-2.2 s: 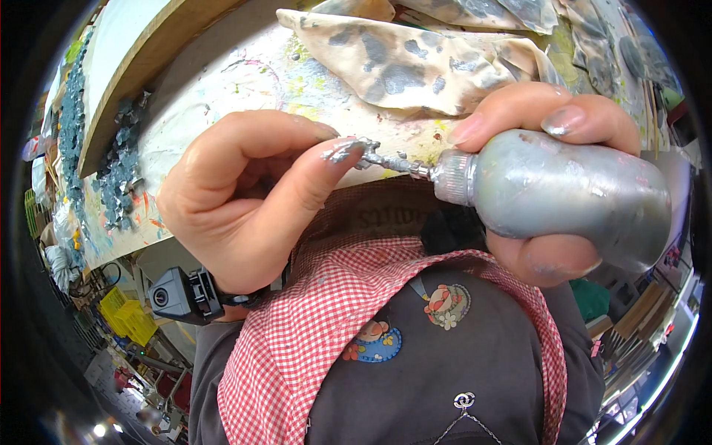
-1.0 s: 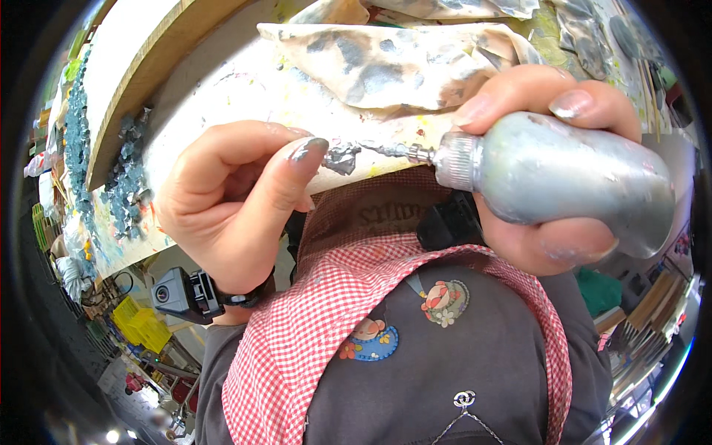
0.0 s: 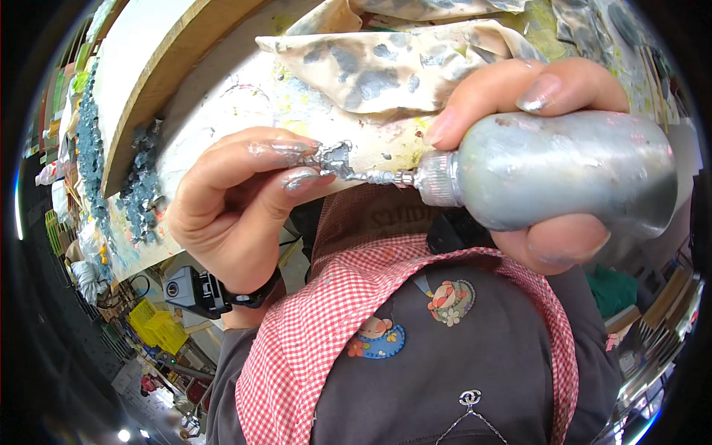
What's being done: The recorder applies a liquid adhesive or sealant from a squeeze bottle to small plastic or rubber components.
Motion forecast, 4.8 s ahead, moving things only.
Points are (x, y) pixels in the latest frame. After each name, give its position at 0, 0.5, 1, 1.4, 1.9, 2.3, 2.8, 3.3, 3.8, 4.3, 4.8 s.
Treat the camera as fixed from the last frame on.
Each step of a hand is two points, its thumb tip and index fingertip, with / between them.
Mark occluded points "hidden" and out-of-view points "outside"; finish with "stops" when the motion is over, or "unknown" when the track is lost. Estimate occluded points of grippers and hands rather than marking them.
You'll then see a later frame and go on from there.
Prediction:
silver squeeze bottle: (553, 172) (560, 178) (569, 181) (613, 179) (677, 151) (670, 144) (669, 145) (661, 170) (666, 171) (658, 164) (657, 166)
small gray-blue plastic piece: (333, 159) (339, 160) (346, 159) (251, 144) hidden hidden hidden hidden hidden hidden hidden
left hand: (305, 176)/(288, 151) (307, 176)/(294, 152) (314, 177)/(303, 154) (256, 174)/(240, 152) unknown
right hand: (585, 298)/(545, 82) (601, 295)/(583, 88) (609, 287)/(595, 99) (607, 270)/(608, 110) (689, 184)/(668, 109) (675, 159)/(663, 106) (672, 164)/(662, 110) (635, 180)/(666, 142) (652, 181)/(665, 138) (635, 170)/(660, 136) (629, 170)/(662, 137)

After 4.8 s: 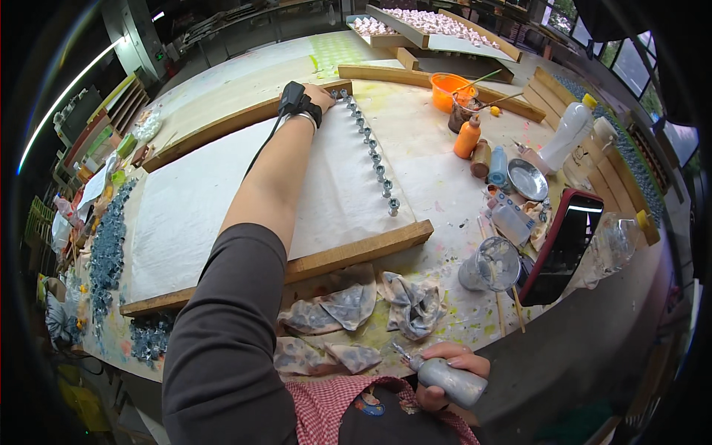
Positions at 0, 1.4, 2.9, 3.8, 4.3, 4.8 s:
silver squeeze bottle: (449, 380) (442, 380) (338, 401) (328, 394) (336, 400) (342, 399)
small gray-blue plastic piece: (335, 96) (268, 160) hidden hidden hidden hidden
small gray-blue plastic piece: hidden (166, 318) (282, 379) stops
left hand: (334, 103)/(329, 98) (174, 323)/(163, 310) (268, 380)/(267, 368) (271, 382)/(271, 372) (268, 379)/(266, 371) (273, 382)/(272, 379)
right hand: (419, 389)/(458, 362) (443, 391)/(455, 353) (339, 423)/(346, 361) (343, 425)/(333, 363) (341, 421)/(340, 360) (362, 439)/(346, 381)

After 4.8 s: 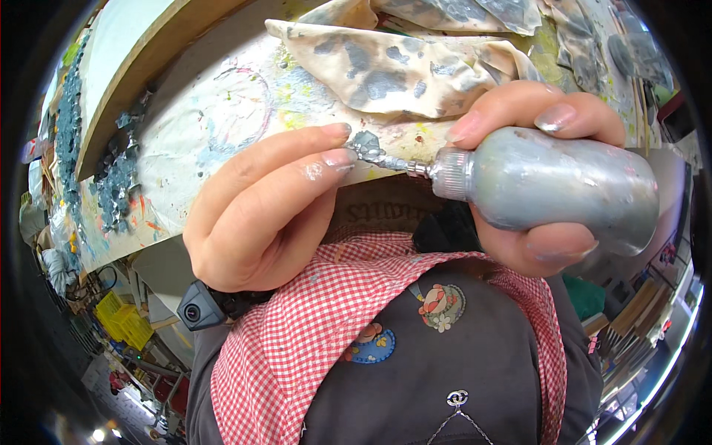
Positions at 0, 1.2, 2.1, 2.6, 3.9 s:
silver squeeze bottle: (551, 184) (560, 184) (556, 182) (552, 179) (562, 194)
left hand: (323, 169)/(332, 149) (328, 168)/(334, 156) (304, 172)/(314, 138) (307, 170)/(321, 137) (312, 173)/(296, 136)
right hand: (581, 294)/(589, 129) (557, 279)/(574, 116) (592, 278)/(587, 105) (575, 268)/(573, 113) (575, 279)/(572, 117)

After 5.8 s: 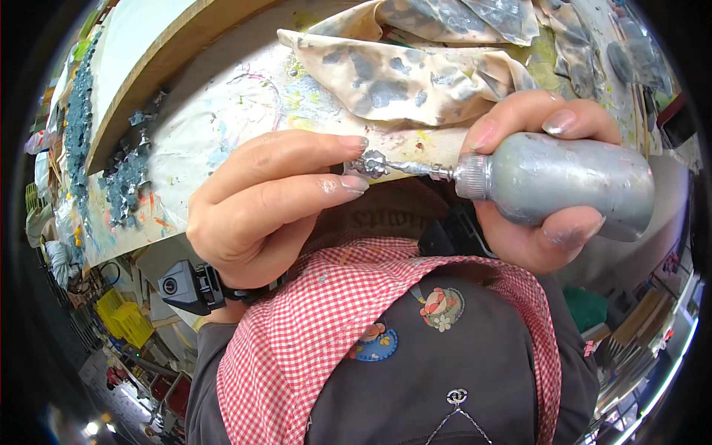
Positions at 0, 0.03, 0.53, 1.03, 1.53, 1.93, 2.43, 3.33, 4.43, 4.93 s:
silver squeeze bottle: (560, 181) (558, 181) (552, 178) (579, 191) (563, 180) (554, 184) (553, 192) (545, 188) (565, 202) (534, 193)
left hand: (320, 189)/(348, 181) (320, 189)/(348, 181) (323, 189)/(352, 181) (323, 180)/(349, 165) (320, 173)/(336, 146) (330, 168)/(342, 145) (322, 167)/(336, 146) (336, 185)/(349, 157) (318, 164)/(333, 146) (329, 155)/(336, 137)
right hand: (603, 247)/(557, 94) (604, 254)/(559, 95) (595, 283)/(567, 100) (603, 271)/(593, 116) (603, 278)/(589, 124) (589, 276)/(568, 125) (587, 272)/(577, 123) (571, 286)/(576, 117) (598, 290)/(599, 137) (541, 287)/(560, 114)

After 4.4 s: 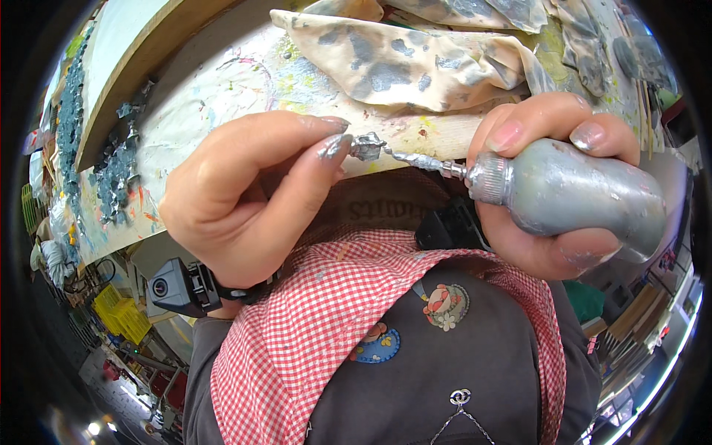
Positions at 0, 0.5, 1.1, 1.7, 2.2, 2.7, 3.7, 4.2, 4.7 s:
silver squeeze bottle: (573, 192) (542, 182) (550, 178) (555, 179) (553, 179) (552, 191) (560, 183) (582, 186) (578, 201)
left hand: (310, 152)/(326, 133) (321, 143)/(329, 123) (308, 147)/(317, 132) (309, 151)/(318, 136) (321, 151)/(324, 132) (309, 148)/(313, 130) (307, 159)/(321, 133) (307, 159)/(321, 135) (311, 168)/(320, 140)
right hand: (605, 285)/(609, 125) (548, 282)/(569, 100) (568, 269)/(567, 98) (589, 275)/(573, 95) (568, 287)/(566, 107) (568, 272)/(580, 104) (600, 272)/(593, 109) (630, 276)/(617, 110) (585, 292)/(592, 119)

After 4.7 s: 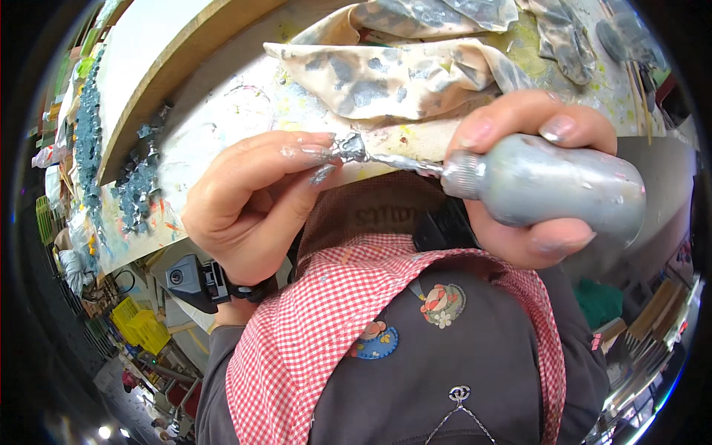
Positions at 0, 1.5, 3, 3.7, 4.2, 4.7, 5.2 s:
silver squeeze bottle: (551, 184) (655, 159) (654, 164) (646, 178) (603, 186) (551, 143) (529, 137)
small gray-blue plastic piece: hidden hidden hidden (145, 128) (340, 133) (367, 141) (365, 142)
left hand: (310, 176)/(314, 150) outside unknown
right hand: (568, 277)/(558, 101) (660, 185)/(646, 128) (645, 173)/(645, 131) (660, 194)/(657, 130) (621, 251)/(607, 123) (595, 193)/(537, 61) (574, 182)/(512, 48)

